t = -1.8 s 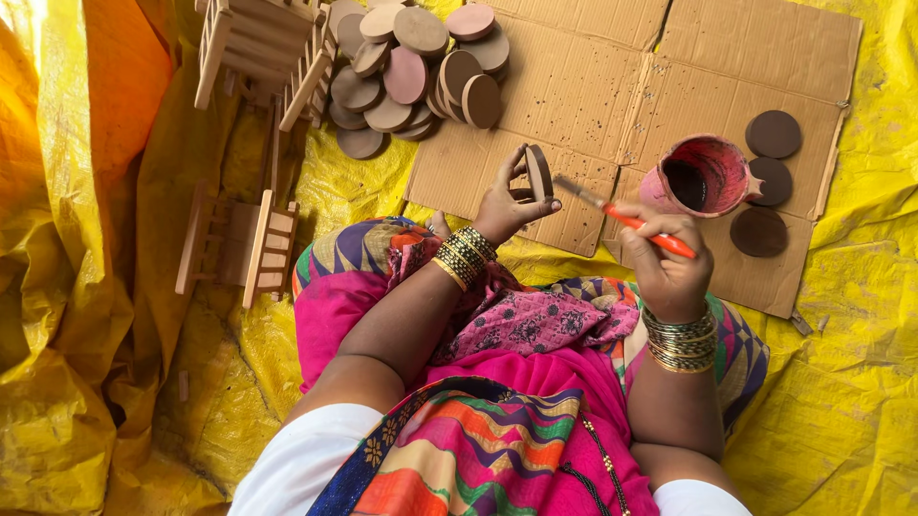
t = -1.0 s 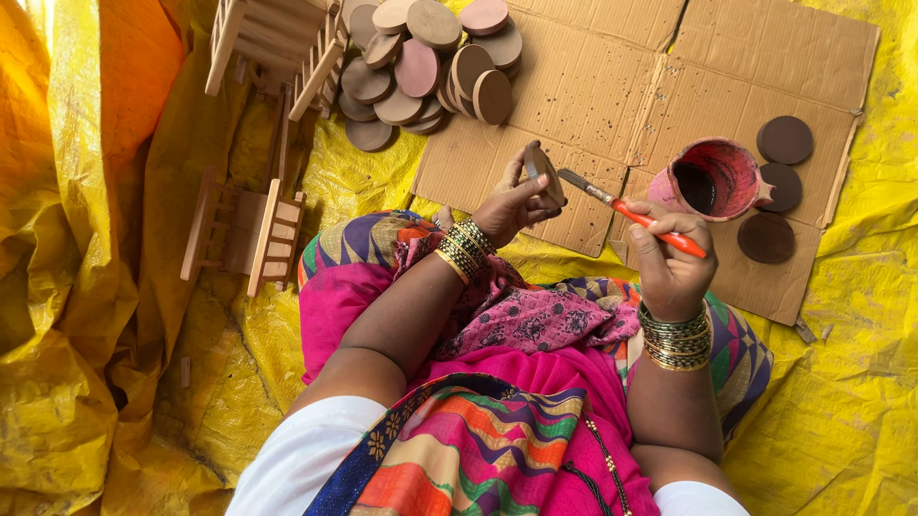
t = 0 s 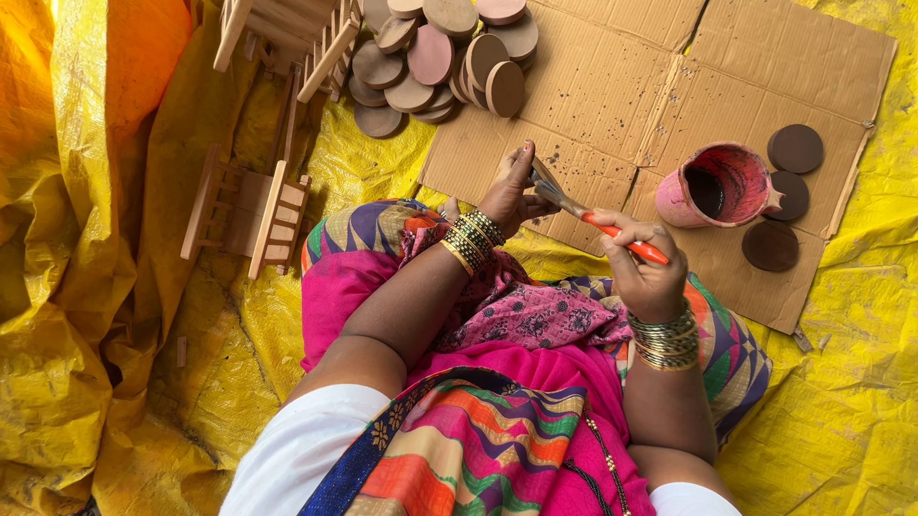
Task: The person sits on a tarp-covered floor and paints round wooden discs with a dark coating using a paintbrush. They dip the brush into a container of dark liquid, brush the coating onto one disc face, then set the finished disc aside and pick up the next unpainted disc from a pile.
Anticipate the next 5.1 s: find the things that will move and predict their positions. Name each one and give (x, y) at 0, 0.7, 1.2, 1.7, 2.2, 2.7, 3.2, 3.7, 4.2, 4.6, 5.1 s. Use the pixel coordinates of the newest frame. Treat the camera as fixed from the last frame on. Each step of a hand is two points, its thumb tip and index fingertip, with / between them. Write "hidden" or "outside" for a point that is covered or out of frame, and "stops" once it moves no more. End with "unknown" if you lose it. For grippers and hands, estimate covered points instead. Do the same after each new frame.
brown round wooden disc: (542, 176) (543, 166) (541, 168) (541, 169) (539, 169) (542, 171) (544, 172) (552, 169) (584, 182) (610, 203) (617, 216)
orange-handled paintbrush: (600, 224) (623, 209) (618, 214) (630, 222) (611, 227) (604, 231) (604, 235) (649, 217) (704, 207) (700, 210) (729, 203)
left hand: (526, 145)/(530, 150) (534, 131)/(531, 146) (512, 129)/(541, 154) (500, 134)/(548, 163) (497, 138)/(546, 163) (501, 138)/(554, 166) (502, 141)/(555, 168) (510, 138)/(561, 149) (591, 200)/(581, 147) (611, 246)/(613, 154) (617, 260)/(620, 166)
right hand: (609, 239)/(620, 240) (625, 221)/(636, 221) (623, 225)/(635, 227) (631, 236)/(643, 239) (614, 244)/(626, 247) (608, 251)/(620, 254) (611, 248)/(622, 252) (655, 232)/(668, 234) (717, 218)/(745, 211) (729, 209)/(747, 197) (754, 202)/(777, 196)

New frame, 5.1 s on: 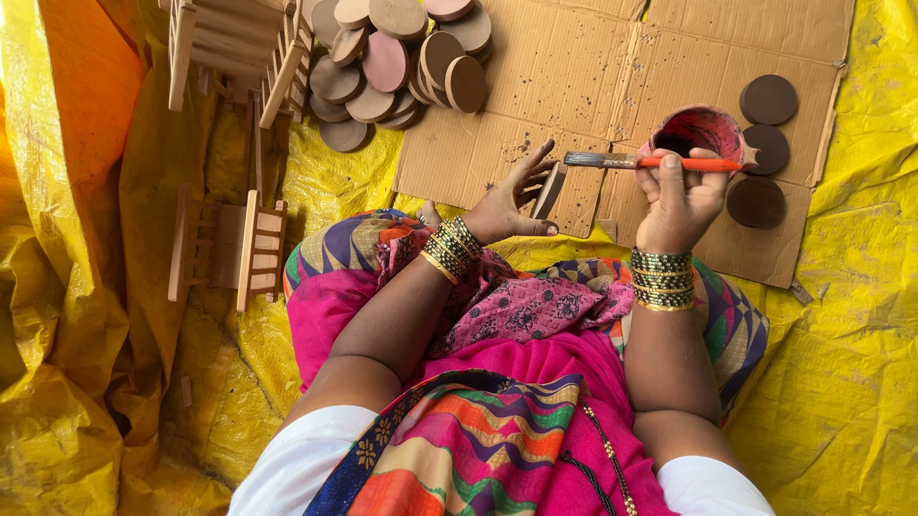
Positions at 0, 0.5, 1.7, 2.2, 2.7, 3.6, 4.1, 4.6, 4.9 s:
brown round wooden disc: (549, 191) (554, 194) (556, 189) (544, 181) (525, 172) (514, 156) (517, 185) (506, 166) (500, 161)
orange-handled paintbrush: (651, 162) (658, 163) (662, 165) (667, 159) (655, 159) (638, 168) (635, 154) (594, 186) (577, 197)
left hand: (553, 234)/(547, 141) (557, 237)/(551, 141) (559, 232)/(554, 138) (542, 197)/(541, 143) (494, 144)/(523, 154) (487, 131)/(514, 135) (513, 150)/(537, 165) (493, 133)/(521, 144) (481, 132)/(508, 136)
right hand: (674, 157)/(695, 147) (683, 163)/(701, 153) (688, 161)/(713, 149) (689, 156)/(713, 147) (680, 159)/(700, 147) (653, 171)/(679, 158) (656, 152)/(681, 137) (596, 192)/(617, 184) (574, 203)/(595, 201)

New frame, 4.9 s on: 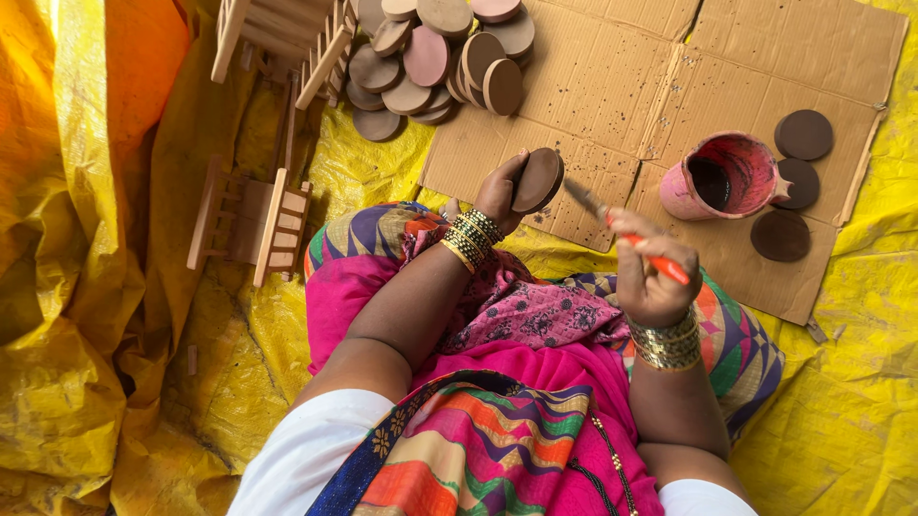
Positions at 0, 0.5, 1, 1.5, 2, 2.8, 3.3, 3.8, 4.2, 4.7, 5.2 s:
brown round wooden disc: (538, 181) (540, 181) (536, 177) (523, 167) (520, 169) (533, 175) (547, 177) (554, 172) (559, 171) (565, 171) (573, 173)
orange-handled paintbrush: (625, 232) (627, 221) (613, 220) (587, 226) (576, 228) (649, 203) (626, 205) (617, 202) (619, 207) (631, 201) (671, 185)
left hand: (523, 150)/(549, 157) (526, 151)/(551, 158) (519, 148)/(546, 153) (499, 142)/(523, 144) (495, 147)/(518, 150) (498, 138)/(536, 147) (546, 162)/(541, 158) (533, 152)/(570, 166) (535, 153)/(573, 156) (538, 152)/(585, 155) (544, 157)/(593, 159)
right hand: (621, 238)/(645, 240) (621, 230)/(640, 232) (606, 228)/(623, 231) (582, 236)/(596, 239) (572, 237)/(585, 238) (662, 211)/(686, 208) (629, 211)/(651, 209) (631, 209)/(651, 206) (629, 217)/(648, 215) (647, 212)/(670, 210) (678, 199)/(702, 197)

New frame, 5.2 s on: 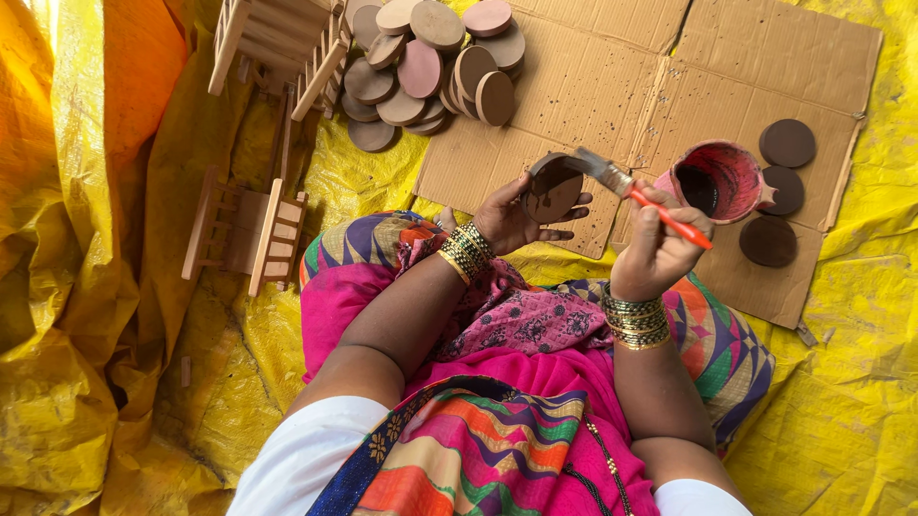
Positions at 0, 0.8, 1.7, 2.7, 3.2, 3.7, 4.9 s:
orange-handled paintbrush: (643, 199) (620, 206) (639, 195) (631, 184) (623, 186) (618, 197) (648, 205)
left hand: (524, 172)/(572, 173) (525, 168)/(568, 175) (510, 152)/(564, 159) (521, 162)/(571, 170) (523, 167)/(570, 172) (521, 158)/(570, 164) (523, 156)/(577, 165)
right hand: (649, 212)/(672, 210) (630, 214)/(650, 210) (654, 204)/(679, 199) (652, 192)/(672, 184) (644, 194)/(661, 187) (644, 198)/(663, 188) (665, 202)/(686, 193)

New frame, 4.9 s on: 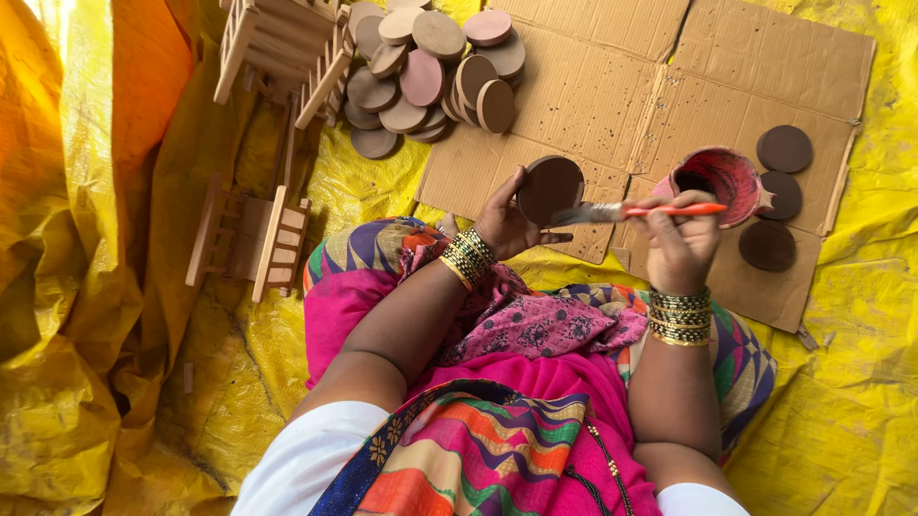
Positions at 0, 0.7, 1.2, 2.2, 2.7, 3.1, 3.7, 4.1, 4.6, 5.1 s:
brown round wooden disc: (549, 192) (548, 195) (539, 185) (538, 184) (533, 184) (522, 180) (520, 177) (525, 177) (534, 187) (544, 199)
orange-handled paintbrush: (638, 212) (652, 202) (637, 206) (628, 223) (625, 227) (550, 260) (552, 258) (597, 230) (606, 225) (628, 220)
left hand: (517, 165)/(569, 173) (518, 169)/(571, 177) (505, 162)/(557, 166) (503, 163)/(556, 167) (498, 166)/(549, 166) (482, 161)/(541, 161) (479, 160)/(539, 159) (484, 158)/(548, 161) (501, 165)/(554, 169) (511, 173)/(563, 178)
right hand: (654, 210)/(675, 201) (670, 206)/(694, 199) (654, 208)/(673, 200) (628, 230)/(646, 228) (626, 235)/(645, 232) (550, 270)/(560, 269) (552, 268)/(564, 268) (602, 242)/(618, 241) (614, 232)/(631, 233) (634, 229)/(655, 231)

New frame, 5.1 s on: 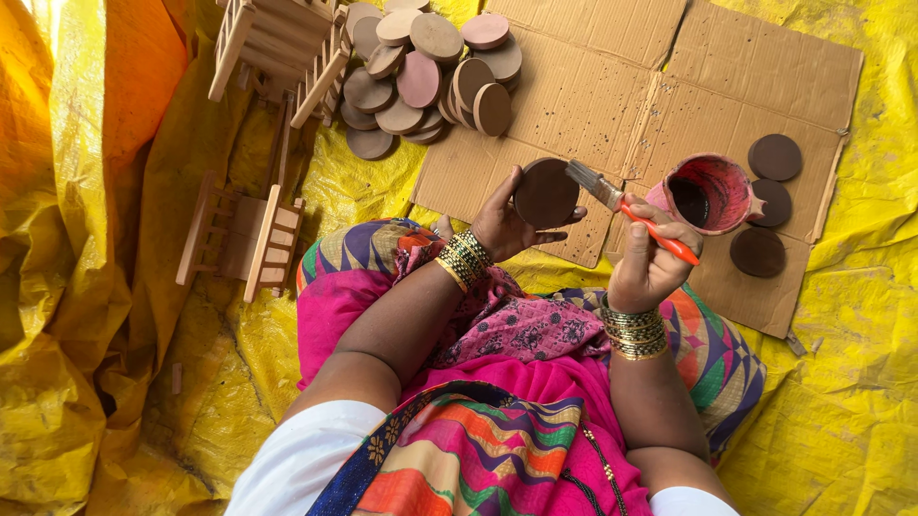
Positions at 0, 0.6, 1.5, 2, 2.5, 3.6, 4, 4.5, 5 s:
brown round wooden disc: (546, 193) (543, 190) (547, 195) (546, 195) (546, 200) (544, 203) (543, 209) stops
orange-handled paintbrush: (633, 212) (638, 223) (593, 217) (612, 220) (625, 204) (610, 221) (645, 219) (620, 218) (625, 221)
left hand: (514, 166)/(566, 172) (509, 165)/(559, 174) (515, 169)/(564, 179) (512, 169)/(562, 175) (512, 170)/(562, 177) (515, 179)/(555, 185) (558, 245)/(522, 163) (555, 250)/(537, 170) (552, 250)/(536, 173)
right hand: (638, 221)/(659, 224) (648, 228)/(669, 224) (607, 223)/(629, 220) (626, 227)/(646, 226) (644, 213)/(664, 207) (636, 217)/(651, 206) (665, 220)/(683, 215) (637, 215)/(652, 210) (639, 218)/(653, 214)

